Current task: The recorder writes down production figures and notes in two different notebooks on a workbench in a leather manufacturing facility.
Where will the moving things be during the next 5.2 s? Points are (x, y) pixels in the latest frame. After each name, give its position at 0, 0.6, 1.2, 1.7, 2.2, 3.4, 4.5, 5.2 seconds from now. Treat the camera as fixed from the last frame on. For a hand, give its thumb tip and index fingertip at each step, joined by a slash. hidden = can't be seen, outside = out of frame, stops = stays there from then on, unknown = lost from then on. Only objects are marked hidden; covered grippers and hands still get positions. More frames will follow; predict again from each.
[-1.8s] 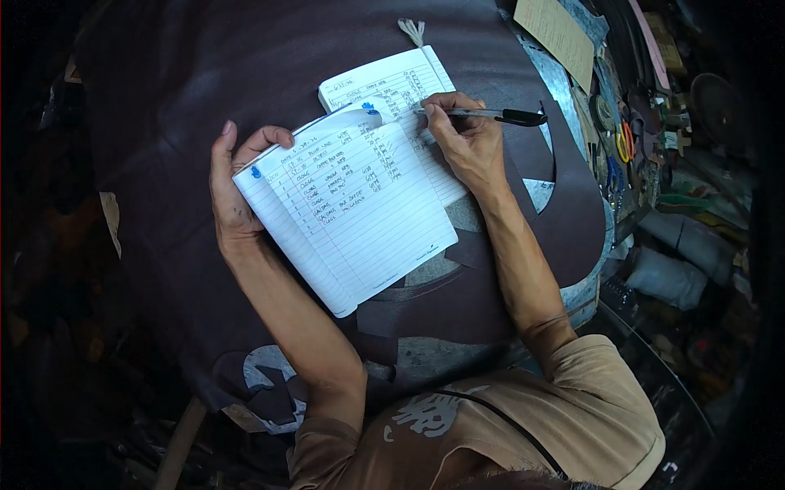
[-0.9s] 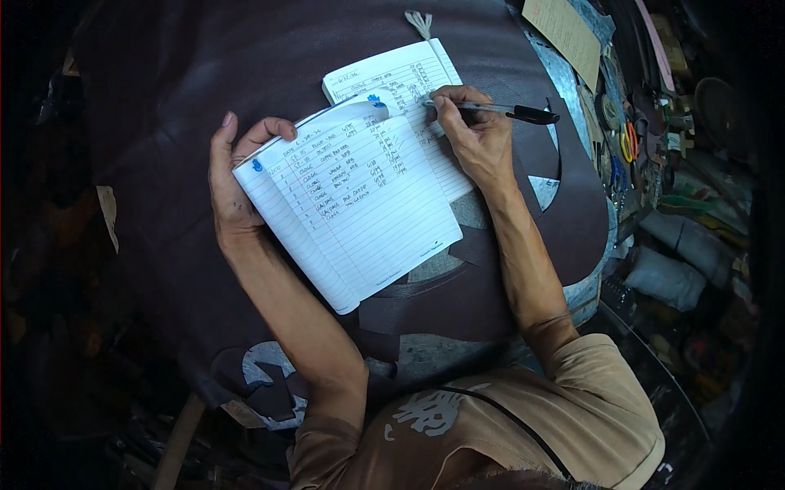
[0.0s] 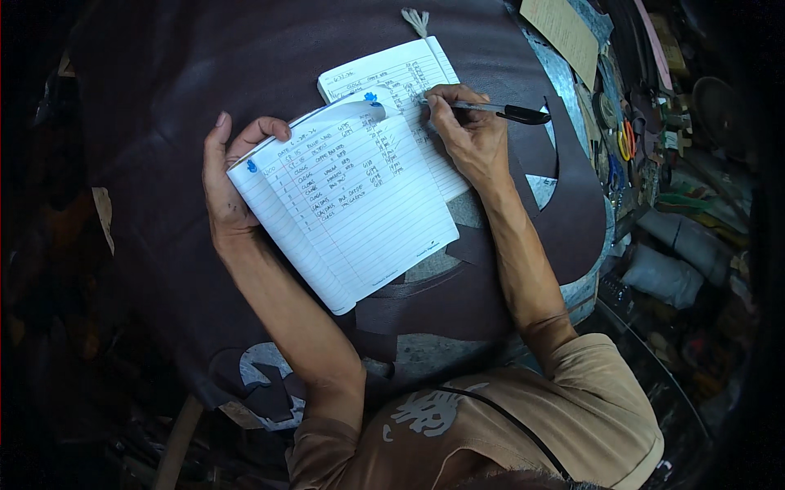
ballpoint pen with black cap: (485, 108) (491, 107) (489, 106) (501, 105) (493, 107) (512, 99) (495, 106) (499, 107)
right hand: (432, 101)/(429, 99) (437, 98)/(434, 97) (438, 100)/(434, 98) (447, 97)/(441, 96) (441, 98)/(437, 97) (467, 83)/(455, 82) (444, 97)/(440, 97) (447, 97)/(441, 94)

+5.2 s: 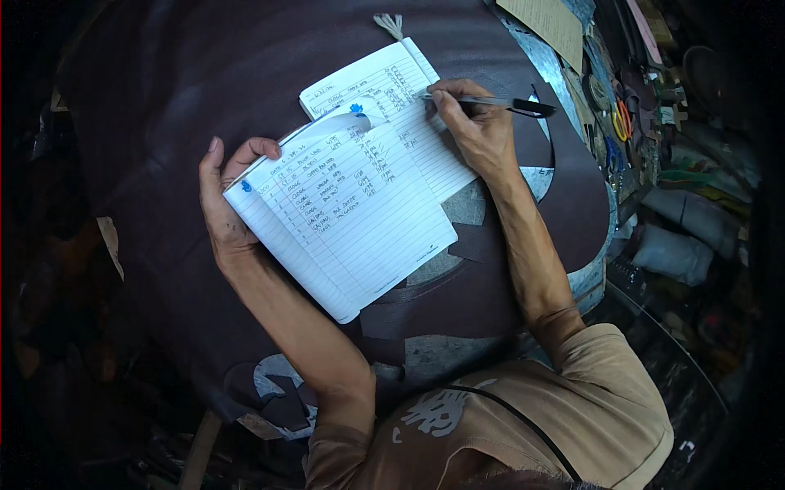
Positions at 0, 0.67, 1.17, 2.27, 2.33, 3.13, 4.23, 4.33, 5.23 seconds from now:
ballpoint pen with black cap: (487, 102) (482, 118) (487, 108) (448, 130) (449, 129) (451, 131) (456, 127) (455, 127) (483, 116)
left hand: (210, 143)/(268, 155) (255, 174)/(253, 161) (251, 182)/(254, 169) stops
right hand: (435, 98)/(429, 95) (429, 102)/(424, 96) (434, 97)/(429, 91) (393, 131)/(394, 130) (394, 132)/(395, 130) (397, 130)/(397, 126) (399, 130)/(399, 129) (399, 129)/(399, 128) (429, 100)/(423, 86)

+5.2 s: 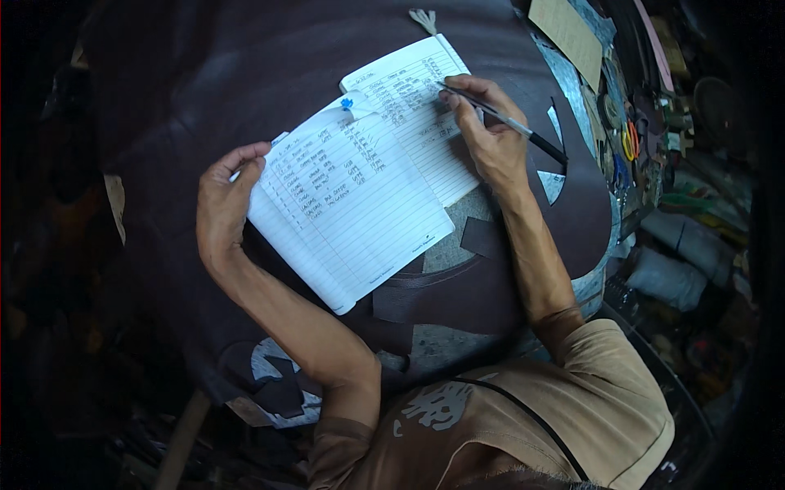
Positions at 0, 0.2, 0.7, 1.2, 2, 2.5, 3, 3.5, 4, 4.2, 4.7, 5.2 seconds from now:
ballpoint pen with black cap: (504, 120) (491, 117) (488, 118) (476, 120) (479, 119) stops
right hand: (453, 98)/(448, 84) (440, 108)/(435, 102) (436, 107)/(431, 101) (426, 114)/(422, 108) (429, 113)/(423, 107) (428, 115)/(424, 108) stops

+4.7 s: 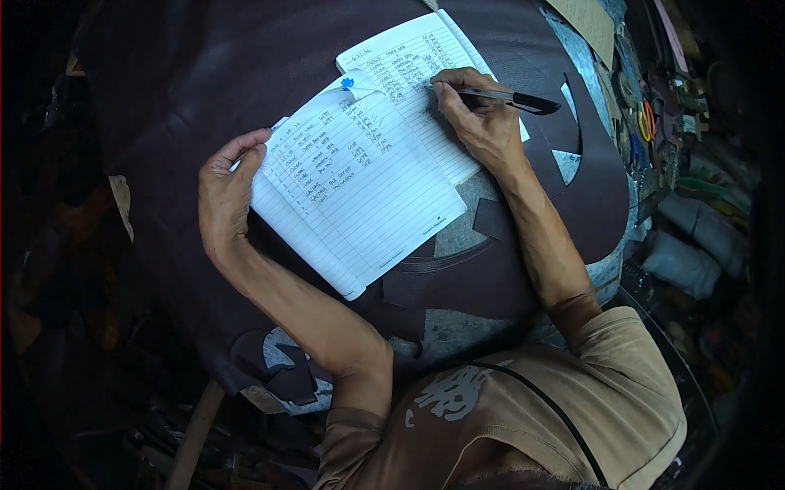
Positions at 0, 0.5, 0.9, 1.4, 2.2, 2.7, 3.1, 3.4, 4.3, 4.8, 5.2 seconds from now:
ballpoint pen with black cap: (493, 94) (494, 95) (495, 94) (539, 88) (517, 78) (519, 89) (516, 83) (507, 91) (507, 84) stops
right hand: (440, 89)/(437, 87) (439, 90)/(435, 84) (441, 89)/(436, 86) (480, 67)/(474, 58) (468, 68)/(459, 62) (465, 73)/(462, 65) (465, 73)/(460, 68) (467, 68)/(461, 60) (456, 75)/(454, 74) stops

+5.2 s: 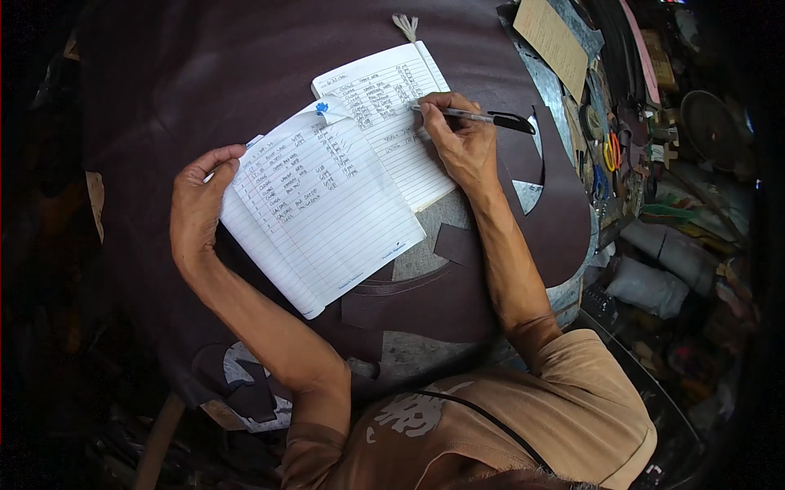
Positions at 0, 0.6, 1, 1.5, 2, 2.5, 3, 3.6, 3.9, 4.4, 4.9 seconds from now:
ballpoint pen with black cap: (473, 116) (474, 115) (476, 115) (492, 112) (499, 110) (485, 113) stops
right hand: (426, 107)/(423, 105) (427, 107)/(423, 105) (429, 105)/(425, 103) (443, 97)/(436, 96) (451, 96)/(444, 91) (439, 102)/(432, 101) (433, 105)/(428, 105) (437, 102)/(430, 100) stops

